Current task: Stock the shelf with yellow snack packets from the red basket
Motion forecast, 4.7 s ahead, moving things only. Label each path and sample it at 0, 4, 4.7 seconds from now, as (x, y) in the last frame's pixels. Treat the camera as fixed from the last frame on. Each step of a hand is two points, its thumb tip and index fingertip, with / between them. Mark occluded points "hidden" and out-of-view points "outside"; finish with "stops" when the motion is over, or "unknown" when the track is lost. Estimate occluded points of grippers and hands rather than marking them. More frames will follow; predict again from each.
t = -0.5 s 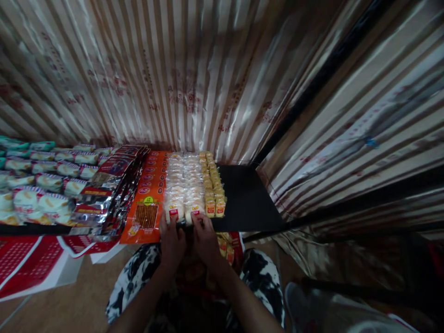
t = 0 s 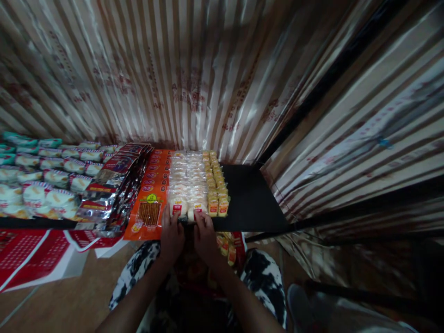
yellow snack packet with red label: hidden (243, 244) (257, 211)
left hand: (178, 224)/(181, 212) (236, 239)/(236, 238) (252, 215)/(246, 212)
right hand: (198, 227)/(194, 211) (245, 243)/(242, 236) (254, 215)/(251, 209)

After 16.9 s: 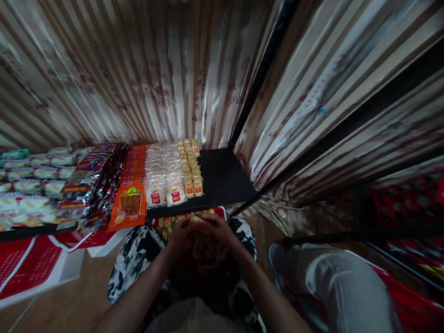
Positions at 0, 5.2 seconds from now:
yellow snack packet with red label: (196, 220) (197, 151)
right hand: (202, 221)/(199, 217) (176, 216)/(173, 216)

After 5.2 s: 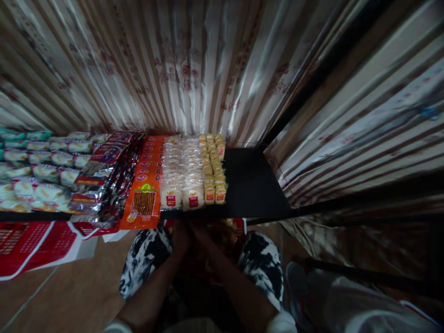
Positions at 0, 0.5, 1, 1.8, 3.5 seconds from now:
yellow snack packet with red label: hidden hidden (222, 241) (245, 219) hidden
left hand: (185, 229)/(187, 222) (203, 244)/(206, 235) (213, 247)/(214, 237) (237, 226)/(243, 230) unknown
right hand: (190, 221)/(186, 220) (207, 234)/(207, 233) (230, 238)/(230, 230) (251, 224)/(244, 219) unknown

